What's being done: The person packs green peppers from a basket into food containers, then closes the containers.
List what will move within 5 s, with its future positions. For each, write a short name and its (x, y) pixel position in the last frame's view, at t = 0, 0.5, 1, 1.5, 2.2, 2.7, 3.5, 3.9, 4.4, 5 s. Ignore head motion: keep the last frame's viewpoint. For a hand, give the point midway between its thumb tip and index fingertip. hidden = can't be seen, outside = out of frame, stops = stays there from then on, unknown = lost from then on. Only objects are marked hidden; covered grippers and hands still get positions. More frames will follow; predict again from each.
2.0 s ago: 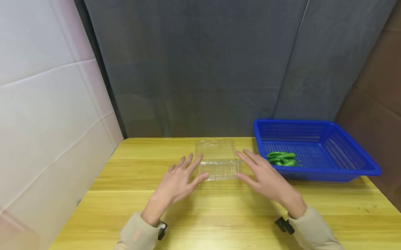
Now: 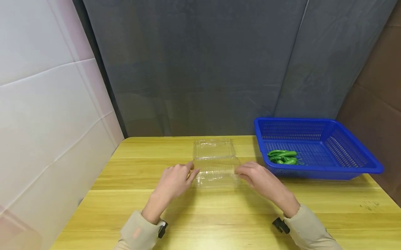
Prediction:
right hand: (228, 174) (228, 178) (227, 181) (227, 185) (225, 185) (225, 185) (229, 171) (236, 163) (246, 157) (258, 151)

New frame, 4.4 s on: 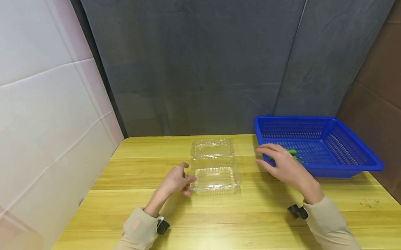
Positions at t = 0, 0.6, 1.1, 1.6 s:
right hand: (246, 156) (258, 150) (266, 147) (271, 146)

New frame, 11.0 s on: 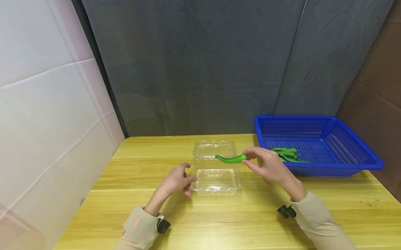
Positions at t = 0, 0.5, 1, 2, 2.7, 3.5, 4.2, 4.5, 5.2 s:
green pepper: (232, 160) (225, 169) (220, 177) (217, 186) (216, 187) (212, 188) stops
right hand: (235, 159) (227, 167) (222, 173) (217, 181) (214, 182) (211, 185) stops

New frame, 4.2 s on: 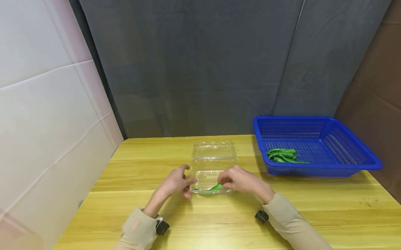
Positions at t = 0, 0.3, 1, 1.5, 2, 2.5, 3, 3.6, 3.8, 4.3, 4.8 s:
right hand: (211, 188) (212, 188) (212, 189) (212, 182) (218, 168) (226, 160) (236, 153) (247, 147) (251, 147) (255, 146) (258, 147)

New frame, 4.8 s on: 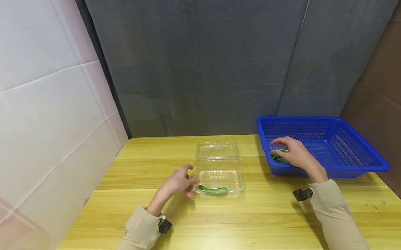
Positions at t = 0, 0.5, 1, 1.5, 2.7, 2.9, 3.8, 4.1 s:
right hand: (261, 148) (265, 150) (268, 152) (271, 154) (278, 157) stops

